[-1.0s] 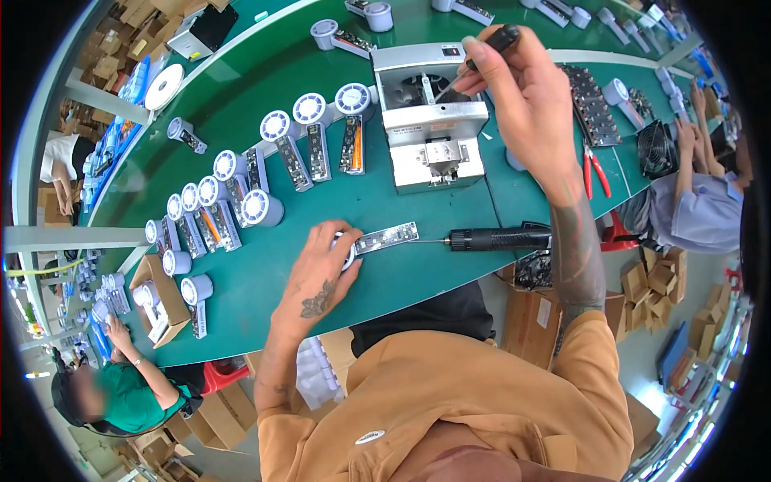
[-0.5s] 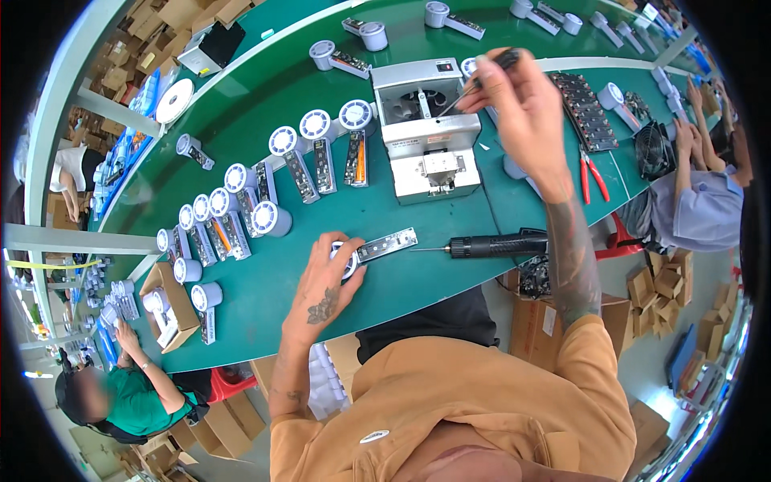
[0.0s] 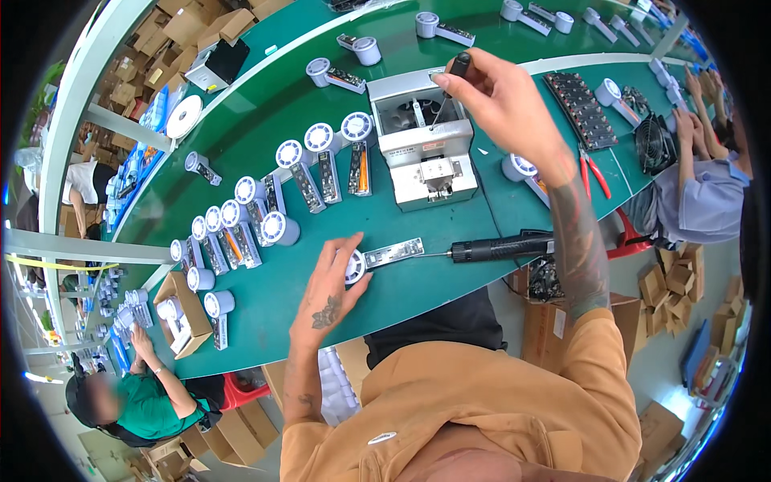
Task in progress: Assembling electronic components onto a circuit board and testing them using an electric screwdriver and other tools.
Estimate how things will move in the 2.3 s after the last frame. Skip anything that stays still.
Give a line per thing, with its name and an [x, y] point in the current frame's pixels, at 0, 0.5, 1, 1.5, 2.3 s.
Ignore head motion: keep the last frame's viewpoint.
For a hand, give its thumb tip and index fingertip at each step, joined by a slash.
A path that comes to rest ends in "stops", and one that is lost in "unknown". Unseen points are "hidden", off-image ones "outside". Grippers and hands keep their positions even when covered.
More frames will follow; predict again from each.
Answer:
small black-handled screwdriver: [454, 80] [431, 82] [429, 115] stops
lavender handheld fan with exposed circuit board: [381, 258] [380, 259] [383, 262] [563, 108] [545, 111]
lavender handheld fan with exposed circuit board: [201, 167] [201, 167] [201, 167] [201, 167] [175, 157]
left hand: [367, 277]/[363, 241] [365, 279]/[357, 229] [374, 281]/[348, 222] [216, 173]/[198, 159] [192, 168]/[195, 172]
right hand: [447, 79]/[461, 85] [430, 88]/[436, 84] [442, 174]/[449, 115] [580, 132]/[585, 122] [551, 240]/[523, 278]

